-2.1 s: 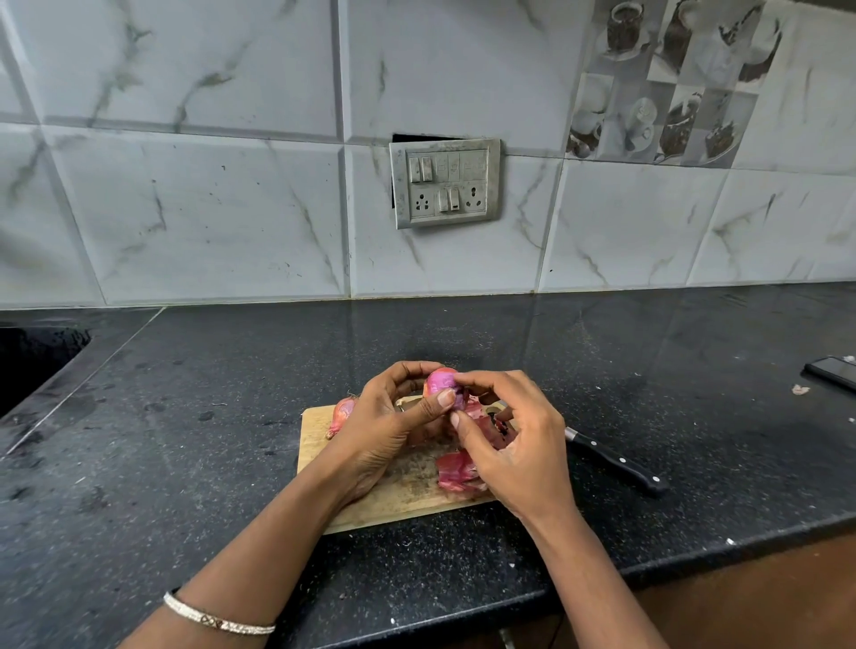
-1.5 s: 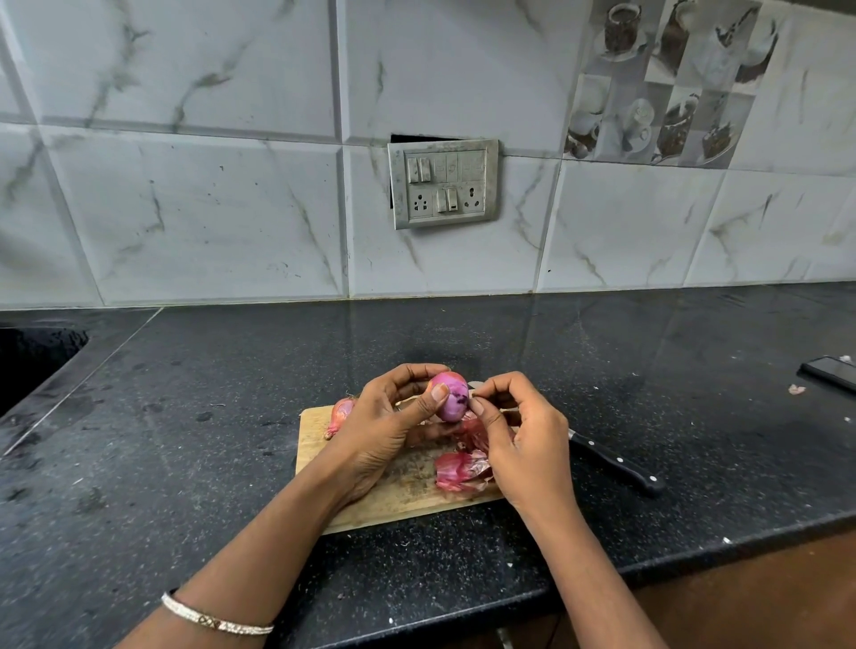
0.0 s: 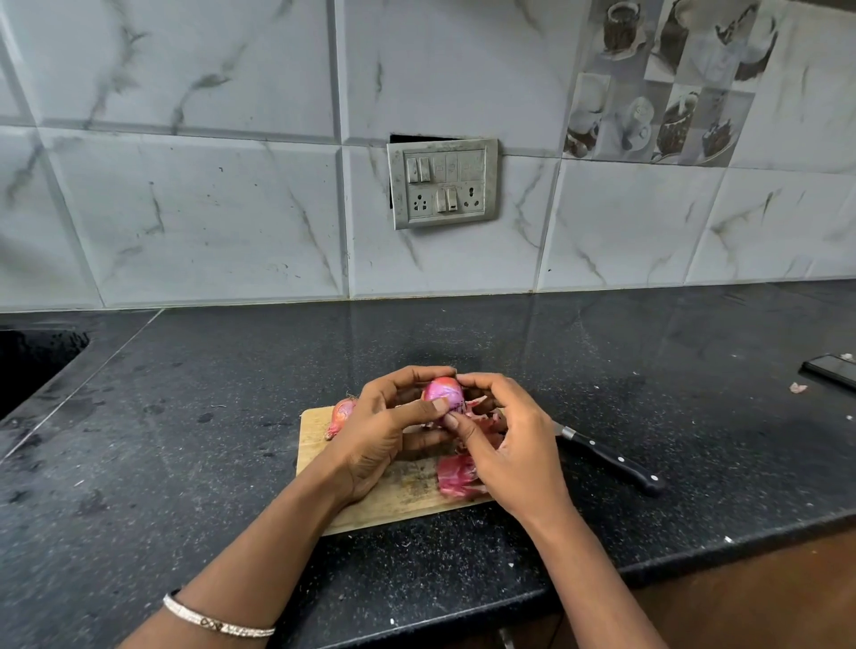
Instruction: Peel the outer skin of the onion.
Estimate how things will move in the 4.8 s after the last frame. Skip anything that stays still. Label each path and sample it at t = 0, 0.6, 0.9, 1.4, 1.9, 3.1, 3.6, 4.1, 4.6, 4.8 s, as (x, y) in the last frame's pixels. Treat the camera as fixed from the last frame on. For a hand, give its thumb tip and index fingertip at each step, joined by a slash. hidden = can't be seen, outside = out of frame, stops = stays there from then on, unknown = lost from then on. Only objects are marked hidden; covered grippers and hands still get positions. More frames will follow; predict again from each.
left hand: (449, 404)/(456, 376) (466, 419)/(468, 383) (452, 424)/(454, 381) (439, 422)/(446, 378) (442, 423)/(446, 384) (449, 430)/(453, 393) (449, 420)/(443, 387) (448, 425)/(444, 395) stops
right hand: (448, 412)/(457, 383) (480, 389)/(471, 391) (463, 396)/(460, 381) (462, 401)/(462, 382) (463, 403)/(465, 384) (486, 403)/(489, 400) (494, 408)/(484, 393) (466, 398)/(467, 380) (478, 409)/(469, 384) (467, 402)/(469, 382)

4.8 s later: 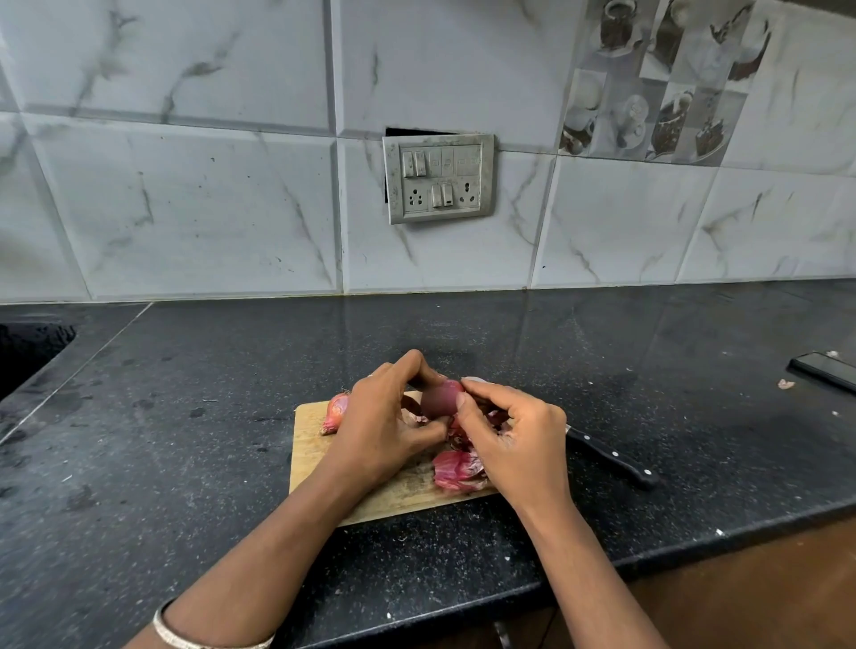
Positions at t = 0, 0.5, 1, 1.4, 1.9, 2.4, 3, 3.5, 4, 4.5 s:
right hand: (463, 397)/(465, 377) (464, 402)/(463, 378) (464, 401)/(462, 380) (466, 405)/(467, 405) (479, 398)/(483, 401) (473, 388)/(468, 384) (468, 400)/(463, 379) (473, 400)/(465, 389) (468, 404)/(472, 407) (476, 399)/(470, 385)

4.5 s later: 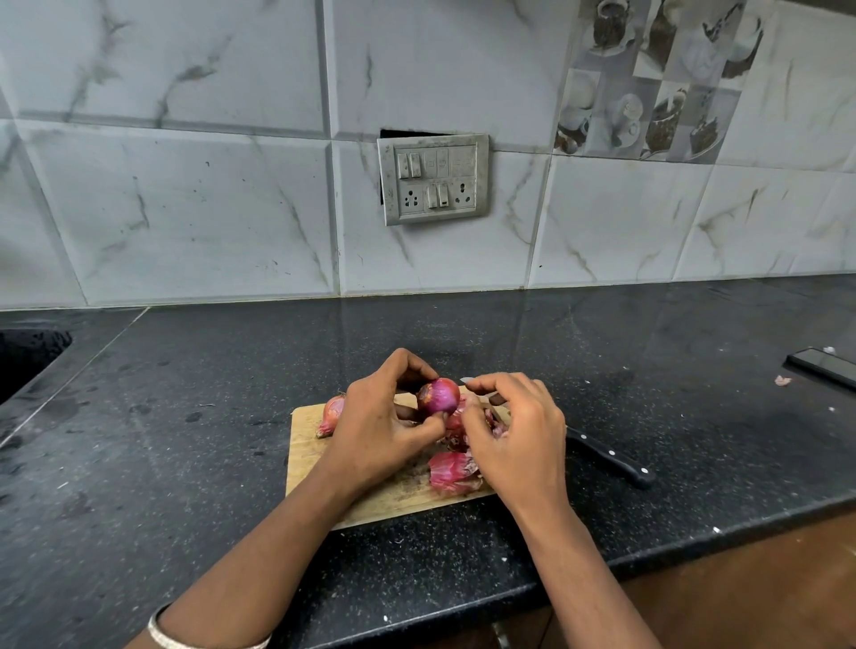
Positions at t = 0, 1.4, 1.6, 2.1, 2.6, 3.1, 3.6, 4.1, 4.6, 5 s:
left hand: (436, 416)/(435, 380) (445, 421)/(434, 394) (446, 421)/(432, 396) (443, 417)/(433, 389) (438, 421)/(435, 390) (443, 426)/(440, 396) stops
right hand: (472, 400)/(466, 387) (460, 404)/(458, 400) (462, 405)/(464, 406) (479, 404)/(482, 406) (470, 396)/(469, 382) (453, 401)/(453, 387) (456, 404)/(451, 388) (458, 404)/(453, 393) (461, 406)/(465, 409) (463, 404)/(465, 406)

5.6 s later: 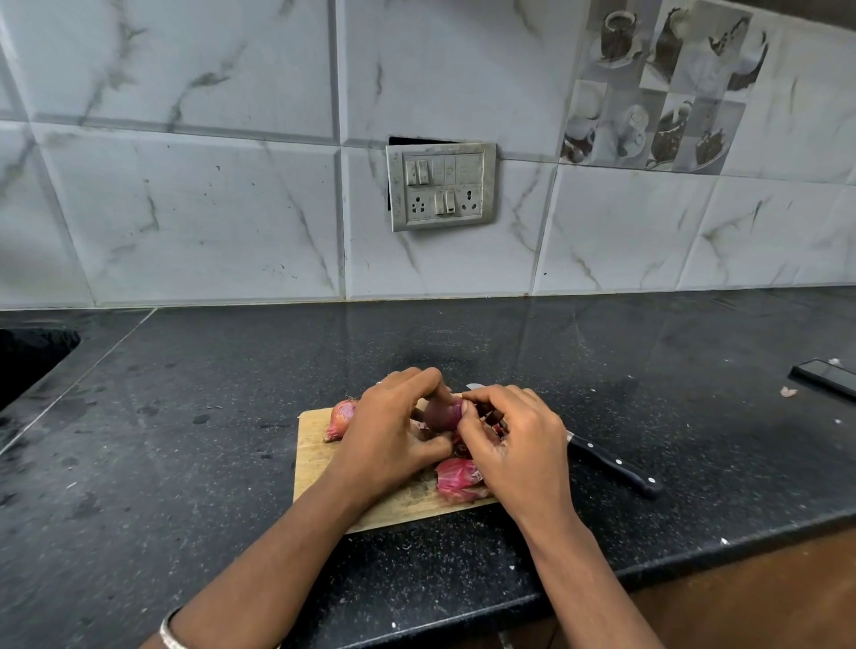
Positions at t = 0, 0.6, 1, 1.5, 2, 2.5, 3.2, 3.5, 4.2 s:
right hand: (468, 407)/(464, 402) (470, 412)/(462, 411) (465, 410)/(460, 397) (466, 412)/(463, 408) (471, 407)/(477, 411) (482, 405)/(472, 400) (462, 404)/(460, 391) (468, 398)/(461, 384) (468, 403)/(460, 381)

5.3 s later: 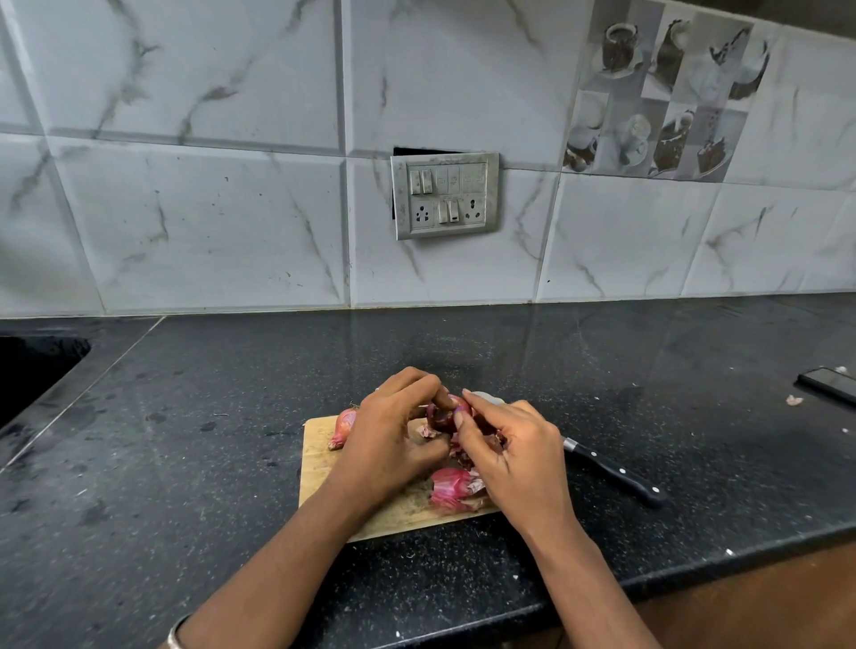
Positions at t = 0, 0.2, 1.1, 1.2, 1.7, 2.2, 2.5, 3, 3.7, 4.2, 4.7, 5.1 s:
left hand: (447, 434)/(449, 411) (444, 437)/(449, 413) (454, 417)/(469, 387) (455, 419)/(466, 388) (450, 411)/(464, 392) (452, 416)/(470, 396) (453, 420)/(470, 400) (449, 406)/(462, 392) (458, 428)/(443, 399) (459, 430)/(440, 396) (466, 439)/(434, 401) (467, 437)/(434, 398)
right hand: (467, 411)/(460, 389) (467, 414)/(458, 390) (460, 438)/(480, 408) (459, 436)/(477, 420) (455, 427)/(470, 408) (469, 421)/(473, 418) (465, 423)/(468, 429) (480, 415)/(480, 424) (468, 420)/(467, 402) (470, 414)/(465, 406) (470, 408)/(465, 398) (470, 410)/(467, 397)

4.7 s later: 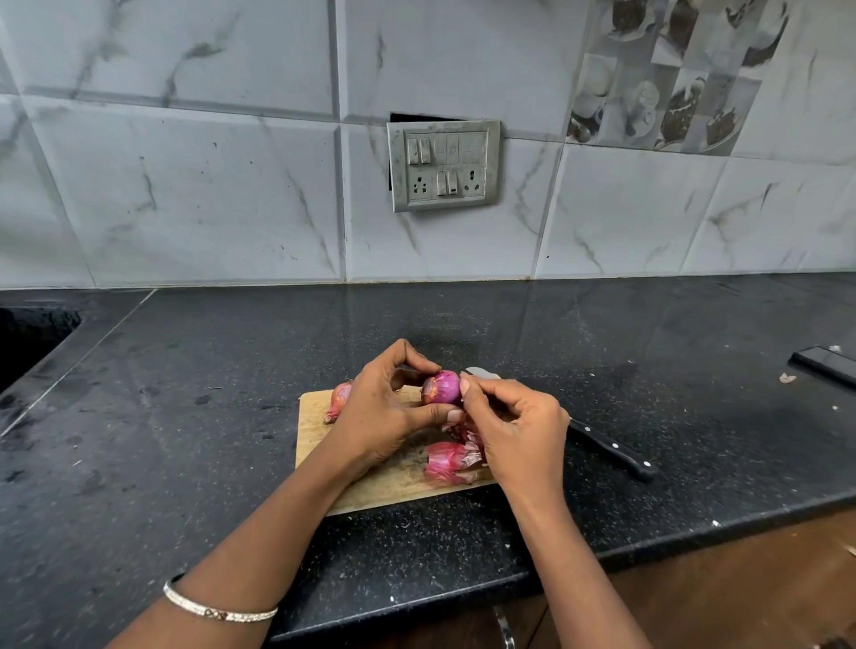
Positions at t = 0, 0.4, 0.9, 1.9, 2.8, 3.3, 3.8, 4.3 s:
left hand: (461, 414)/(429, 376) (462, 412)/(430, 374) (459, 414)/(429, 378) (459, 412)/(432, 374) (457, 401)/(444, 365) (450, 395)/(445, 357) (452, 393)/(444, 361) (447, 388)/(446, 361)
right hand: (466, 383)/(461, 374) (465, 386)/(463, 373) (471, 387)/(462, 380) (465, 389)/(464, 377) (486, 384)/(481, 380) (468, 383)/(474, 368) (461, 388)/(463, 382) (477, 391)/(469, 384)

